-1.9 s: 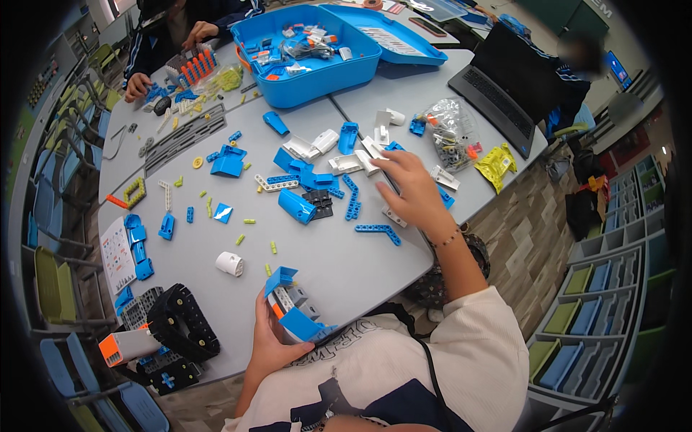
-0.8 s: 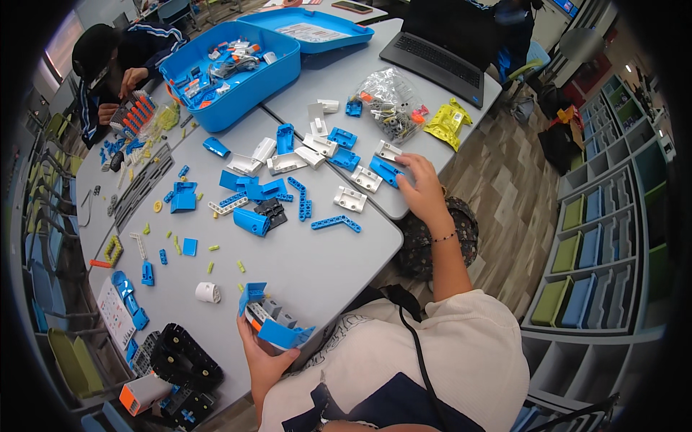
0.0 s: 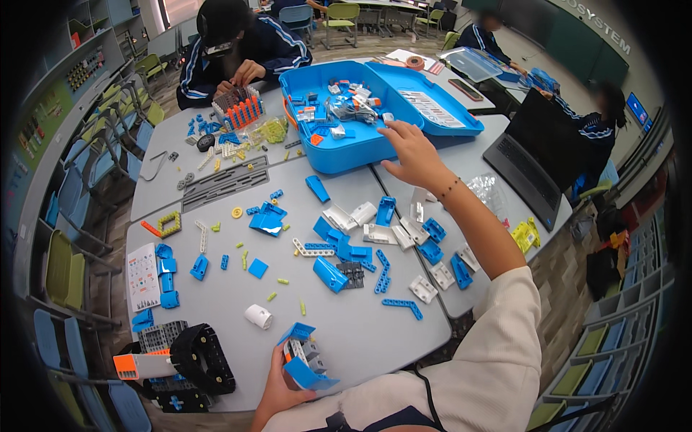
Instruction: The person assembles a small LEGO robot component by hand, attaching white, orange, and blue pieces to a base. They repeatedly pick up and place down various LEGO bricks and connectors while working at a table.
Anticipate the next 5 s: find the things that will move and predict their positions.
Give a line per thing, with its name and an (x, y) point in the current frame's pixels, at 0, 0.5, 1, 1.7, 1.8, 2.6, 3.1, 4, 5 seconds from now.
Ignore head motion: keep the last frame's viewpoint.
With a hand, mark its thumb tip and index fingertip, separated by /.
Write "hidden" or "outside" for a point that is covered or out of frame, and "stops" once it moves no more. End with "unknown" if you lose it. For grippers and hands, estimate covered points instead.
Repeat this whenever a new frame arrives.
blue, white and orange brick assembly: (304, 359) (288, 363) (285, 365) (287, 365) (288, 366) (288, 370) (289, 370) (312, 348) (304, 368)
open blue plastic parts case: (344, 117) (351, 122) (355, 136) (347, 142) stops
blue square tile: hidden (357, 162) (357, 162) (357, 162) (357, 162) (348, 145) (351, 141) (306, 351) (283, 374)
left hand: (319, 393)/(288, 336) (295, 342)/(296, 329) (295, 331)/(298, 321) (290, 329)/(295, 321) (289, 329)/(295, 322) (284, 335)/(293, 328) (279, 347)/(294, 338) (330, 382)/(274, 320) (323, 394)/(272, 365)
right hand: (384, 164)/(382, 135) (387, 174)/(384, 157) (396, 200)/(387, 176) (362, 159)/(356, 150) (361, 168)/(354, 156) (349, 151)/(346, 149) (354, 150)/(344, 143) (317, 336)/(315, 324) (295, 352)/(301, 346)

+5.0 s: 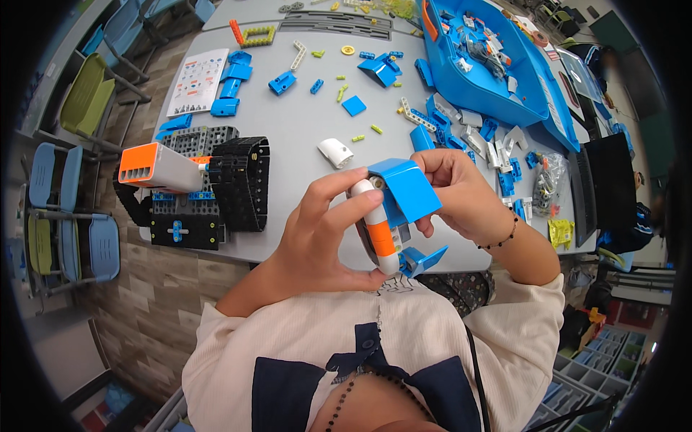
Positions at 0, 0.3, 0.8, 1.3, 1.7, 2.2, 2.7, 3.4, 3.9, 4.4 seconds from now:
blue, white and orange brick assembly: (397, 221) (396, 217) (382, 208) (327, 198) (338, 165) (366, 162) (356, 168) (366, 184) (349, 186) (327, 191)
blue square tile: (396, 213) (399, 208) (382, 192) (323, 177) (337, 149) hidden hidden (354, 191) (338, 177) (316, 177)
blue square tile: hidden hidden hidden hidden hidden hidden hidden (381, 202) (357, 196) (328, 198)
left hand: (381, 267)/(385, 197) (384, 265)/(390, 196) (380, 262)/(365, 172) (351, 239)/(304, 172) (356, 210)/(323, 144) (375, 205)/(352, 147) (368, 213)/(326, 156) (375, 228)/(336, 172) (366, 227)/(323, 166) (357, 233)/(296, 168)
right hand: (403, 196)/(404, 194) (401, 185)/(399, 181) (400, 165)/(390, 162) (512, 43)/(505, 41) (453, 63)/(450, 57) (456, 68)/(459, 62) (463, 46)/(465, 45) (391, 192)/(388, 190) (375, 185)/(366, 181) (403, 98)/(390, 105)

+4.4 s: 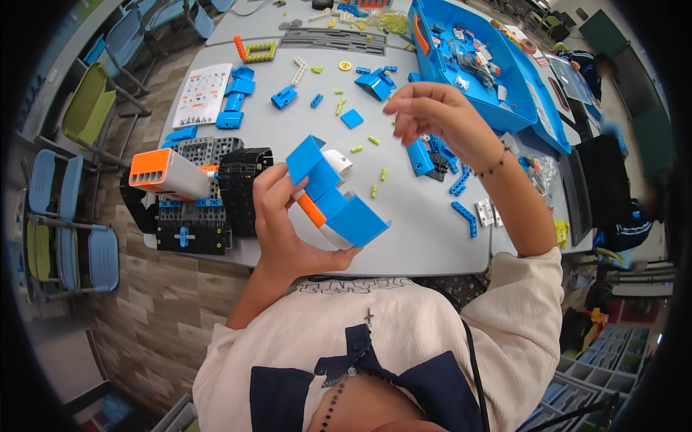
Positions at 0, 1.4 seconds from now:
blue square tile: (331, 203) (340, 215)
blue square tile: (351, 119) (359, 106)
left hand: (357, 237)/(302, 174) (359, 253)/(300, 185)
right hand: (397, 109)/(386, 117) (358, 109)/(360, 103)

